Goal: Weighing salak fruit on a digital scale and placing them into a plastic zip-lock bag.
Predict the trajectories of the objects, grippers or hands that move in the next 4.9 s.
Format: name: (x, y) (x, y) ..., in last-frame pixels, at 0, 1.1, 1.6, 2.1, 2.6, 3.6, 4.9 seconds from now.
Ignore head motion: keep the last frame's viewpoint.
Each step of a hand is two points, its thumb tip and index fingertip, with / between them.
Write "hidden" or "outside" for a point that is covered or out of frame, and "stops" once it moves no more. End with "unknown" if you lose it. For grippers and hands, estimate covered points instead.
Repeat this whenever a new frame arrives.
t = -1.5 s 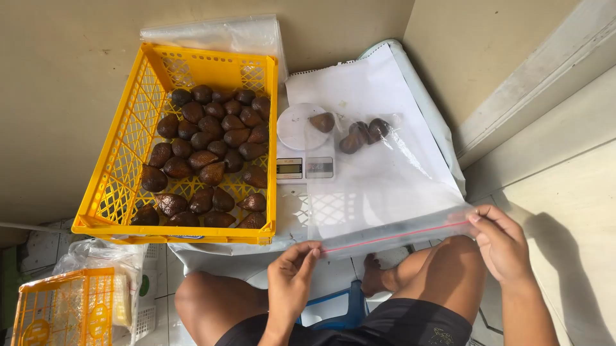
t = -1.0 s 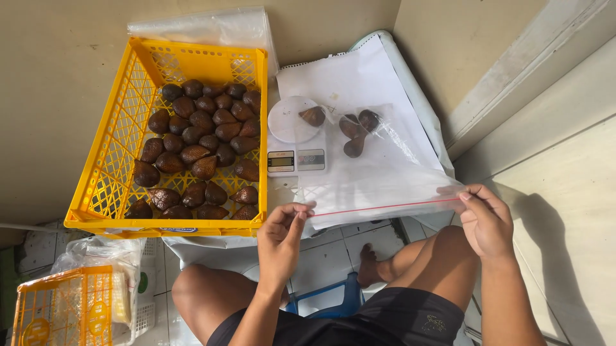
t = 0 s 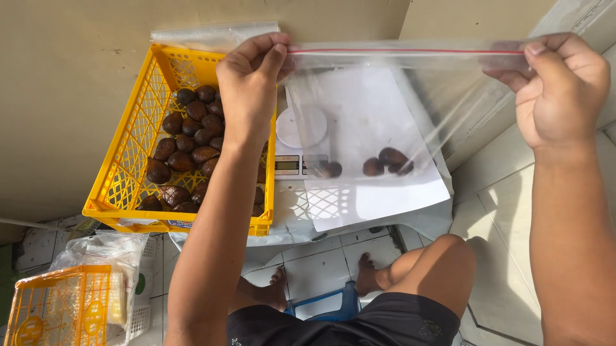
clear zip-lock bag with salak fruit: (385, 113) (370, 144) (363, 147) (357, 145) (359, 147) (364, 146) (359, 153)
left hand: (280, 46)/(290, 39) (341, 157)/(329, 135) (367, 137)/(347, 119) (355, 137)/(342, 121) (357, 142)/(342, 126) (366, 133)/(346, 115) (355, 220)/(336, 186)
right hand: (530, 51)/(530, 51) (410, 145)/(420, 131) (367, 135)/(377, 113) (360, 130)/(358, 118) (372, 118)/(378, 100) (363, 130)/(362, 113) (368, 215)/(371, 180)

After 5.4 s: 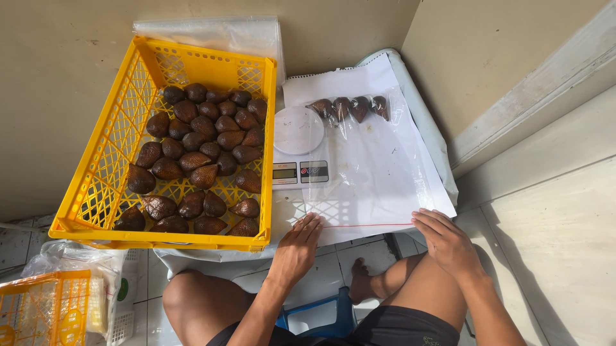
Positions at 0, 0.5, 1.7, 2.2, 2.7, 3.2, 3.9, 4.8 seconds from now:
left hand: (310, 236)/(322, 222) (312, 225)/(319, 218) (341, 221)/(341, 220) (330, 226)/(336, 216) (345, 227)/(347, 210) (328, 223)/(329, 217) (313, 207)/(311, 207) (312, 209)/(316, 205)
right hand: (429, 224)/(413, 219) (425, 217)/(419, 214) (409, 219)/(394, 211) (404, 221)/(398, 216) (379, 229)/(378, 211) (392, 221)/(385, 217) (397, 210)/(392, 209) (414, 211)/(404, 209)

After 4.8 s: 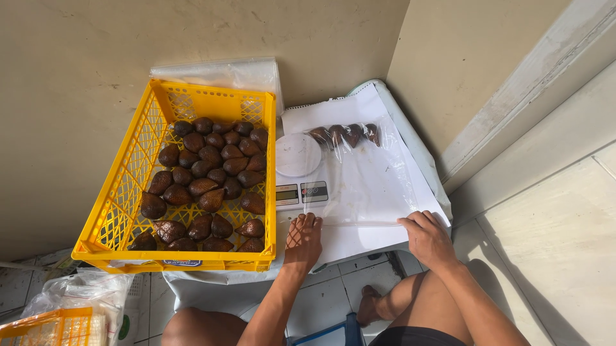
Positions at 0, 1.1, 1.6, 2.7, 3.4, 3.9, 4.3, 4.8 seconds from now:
left hand: (314, 229)/(318, 225) (328, 234)/(335, 223) (329, 224)/(328, 222) (326, 220)/(329, 217) (328, 215)/(333, 211) (329, 213)/(333, 212) (328, 213)/(332, 210) (335, 216)/(335, 215)
right hand: (411, 224)/(401, 223) (414, 228)/(403, 221) (408, 212)/(405, 213) (398, 212)/(391, 213) (396, 211)/(389, 212) (393, 211)/(389, 210) (393, 210)/(391, 213) (397, 212)/(395, 214)

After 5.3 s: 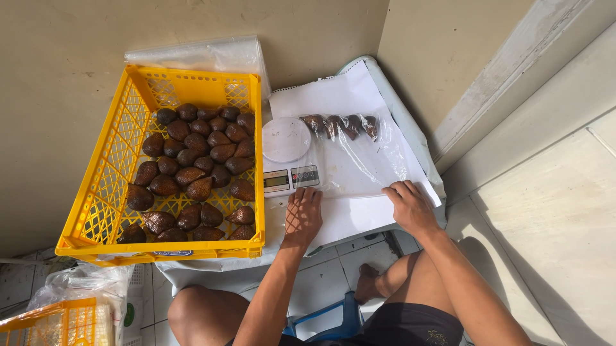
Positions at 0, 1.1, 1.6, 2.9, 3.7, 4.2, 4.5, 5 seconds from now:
clear zip-lock bag with salak fruit: (350, 154) (343, 155) (347, 156) (352, 158) (354, 170) stops
left hand: (317, 201)/(321, 196) (305, 197)/(309, 192) (307, 197)/(315, 192) (315, 197)/(318, 193) (318, 199)/(319, 198) (325, 203)/(325, 204) (325, 192)/(325, 192) (332, 201)/(336, 198)
right hand: (398, 194)/(384, 193) (399, 196)/(398, 195) (397, 199)/(388, 194) (407, 196)/(397, 193) (369, 208)/(362, 203) (368, 205)/(366, 203) (368, 199)/(369, 201) (367, 199)/(367, 200)

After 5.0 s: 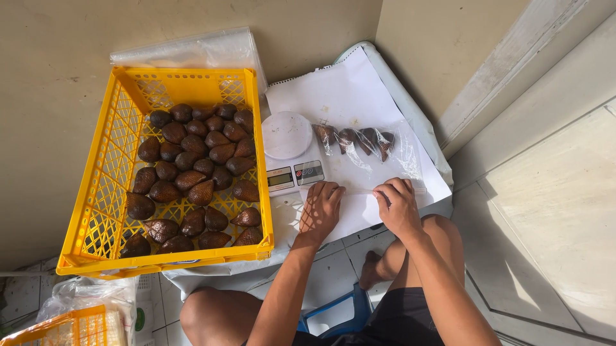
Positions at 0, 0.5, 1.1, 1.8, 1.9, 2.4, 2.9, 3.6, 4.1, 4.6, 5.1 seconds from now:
left hand: (340, 196)/(343, 193) (336, 194)/(342, 194) (333, 194)/(337, 188) (327, 189)/(334, 185) (326, 188)/(333, 184) (334, 186)/(335, 177) (327, 181)/(333, 179) (327, 180)/(329, 175) (327, 168)/(332, 166) (333, 168)/(338, 167) (332, 169)/(335, 163)
right hand: (375, 192)/(375, 193) (373, 196)/(374, 194) (375, 193)/(375, 190) (379, 183)/(379, 183) (379, 183)/(381, 184) (379, 180)/(380, 181) (377, 182)/(378, 181) (375, 181)/(377, 179) (383, 170)/(384, 168) (394, 160)/(394, 162) (389, 169)/(391, 162)

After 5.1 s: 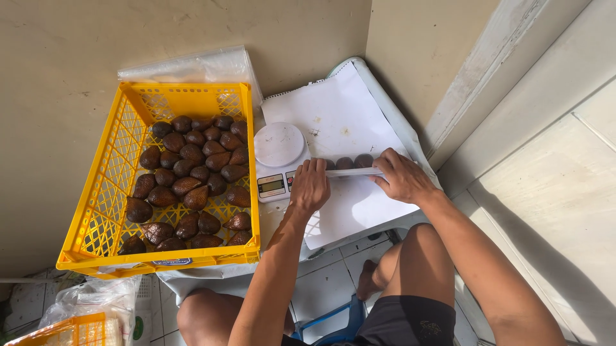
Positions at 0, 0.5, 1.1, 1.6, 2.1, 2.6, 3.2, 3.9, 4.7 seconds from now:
clear zip-lock bag with salak fruit: (351, 166) (351, 165) (343, 161) (342, 101) (298, 83) (305, 86) stops
left hand: (321, 176)/(324, 171) (322, 173)/(324, 169) (317, 166)/(316, 156) (291, 186)/(285, 172) (289, 193)/(286, 178) (284, 184)/(271, 171) (297, 192)/(292, 185) (313, 217)/(346, 207) (144, 201)/(132, 190)
right hand: (375, 176)/(376, 168) (377, 162)/(377, 161) (356, 158)/(356, 156) (344, 88)/(342, 93) (299, 69)/(297, 74) (312, 173)/(312, 153) (320, 217)/(323, 196) (292, 284)/(298, 234) (290, 233)/(283, 233)

